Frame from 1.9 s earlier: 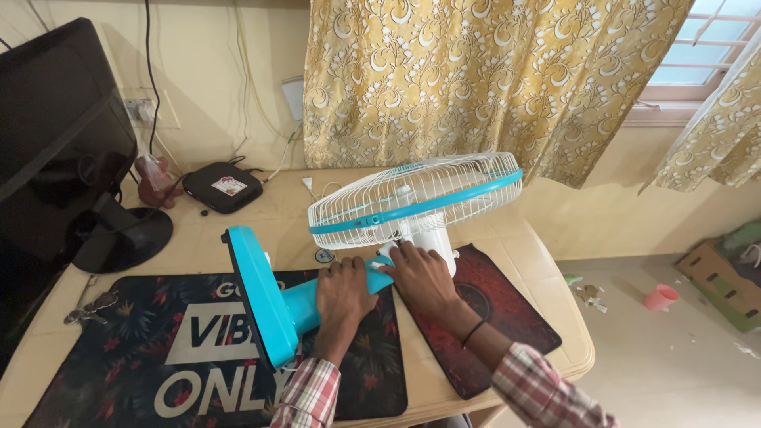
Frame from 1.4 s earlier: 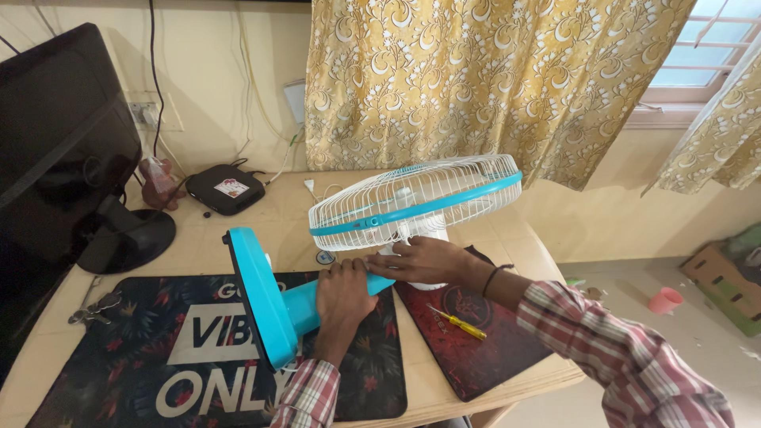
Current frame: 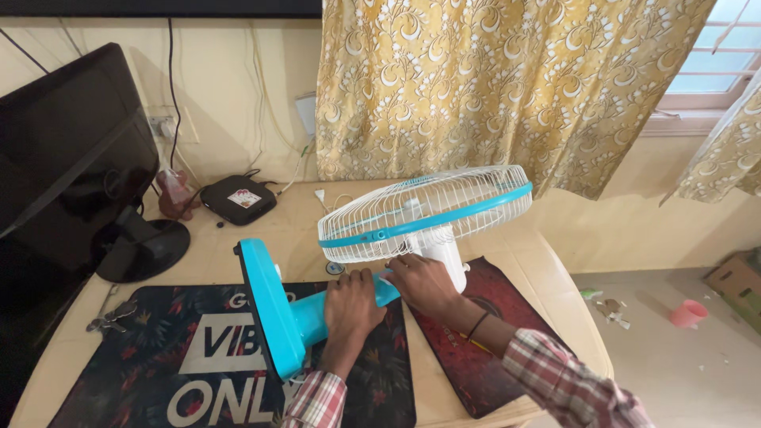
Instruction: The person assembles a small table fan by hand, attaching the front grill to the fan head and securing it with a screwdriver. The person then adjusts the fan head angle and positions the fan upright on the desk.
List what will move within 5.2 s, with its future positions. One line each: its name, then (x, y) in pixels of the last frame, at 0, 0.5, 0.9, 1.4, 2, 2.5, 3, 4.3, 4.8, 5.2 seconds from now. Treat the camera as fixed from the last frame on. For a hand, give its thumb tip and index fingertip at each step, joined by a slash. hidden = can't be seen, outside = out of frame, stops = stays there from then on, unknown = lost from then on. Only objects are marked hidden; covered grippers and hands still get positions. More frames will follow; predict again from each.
left hand: (378, 304)/(366, 282) (381, 305)/(364, 283) (380, 304)/(363, 284) (380, 302)/(363, 284) (378, 298)/(363, 283) (372, 282)/(361, 283) (374, 280)/(362, 283) (381, 304)/(363, 283) (390, 314)/(364, 270) (345, 314)/(325, 288)
right hand: (385, 278)/(392, 268) (378, 282)/(397, 286) (376, 279)/(397, 290) (378, 282)/(398, 288) (378, 278)/(401, 292) (377, 273)/(396, 292) (377, 273)/(396, 294) (394, 283)/(410, 302) (465, 263)/(486, 247) (423, 256)/(451, 218)

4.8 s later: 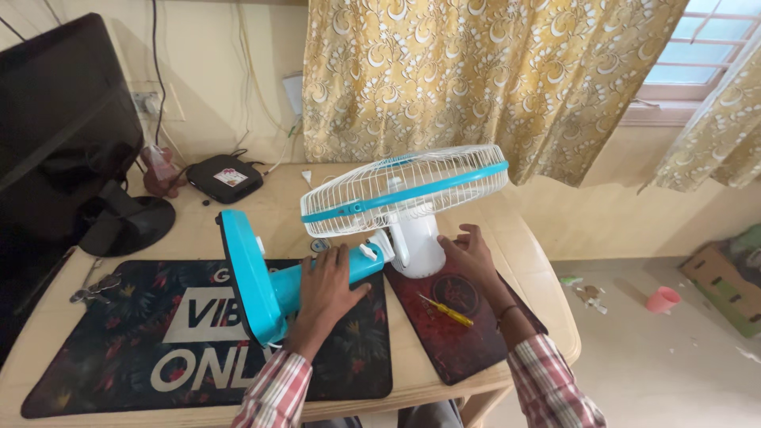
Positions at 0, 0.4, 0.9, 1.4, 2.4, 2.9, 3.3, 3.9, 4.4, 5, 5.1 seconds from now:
turquoise and white table fan: (376, 224) (377, 225) (369, 228) (368, 224) (387, 185) (378, 193) (381, 192) (355, 188) (301, 208) (294, 204) (296, 203)
left hand: (368, 288)/(343, 245) (321, 285)/(302, 259) (209, 274)/(243, 280) (222, 272)/(261, 268) (306, 280)/(317, 264) (220, 287)/(274, 260) (281, 280)/(287, 269) (298, 300)/(304, 305) (248, 306)/(248, 306) (278, 314)/(266, 317) (281, 317)/(268, 321)
right hand: (442, 241)/(464, 227) (401, 234)/(430, 198) (398, 242)/(428, 206) (400, 239)/(424, 210) (469, 201)/(464, 179) (474, 196)/(467, 178) (465, 181)/(458, 159) (448, 179)/(446, 152) (342, 187)/(327, 146) (334, 186)/(313, 127) (335, 183)/(315, 124)

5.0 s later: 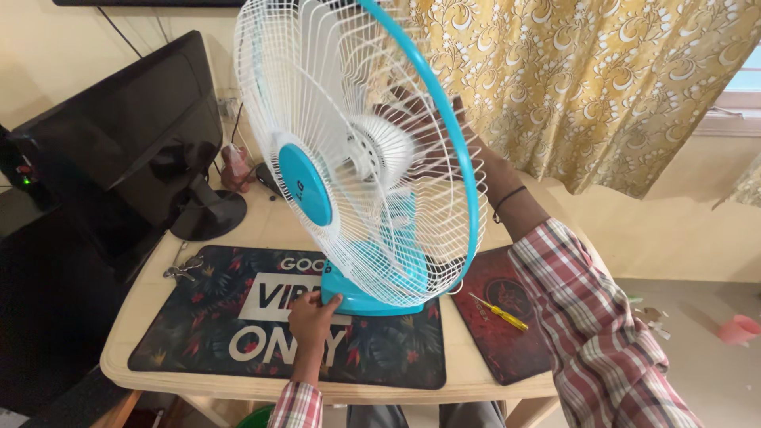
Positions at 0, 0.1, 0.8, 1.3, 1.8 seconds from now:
left hand: (341, 296)/(329, 297) (343, 298)/(330, 302) (346, 289)/(326, 273) (315, 277)/(303, 254) (335, 297)/(320, 276)
right hand: (408, 175)/(395, 122) (409, 173)/(396, 120) (413, 191)/(400, 121) (436, 243)/(447, 193) (450, 269)/(464, 229)

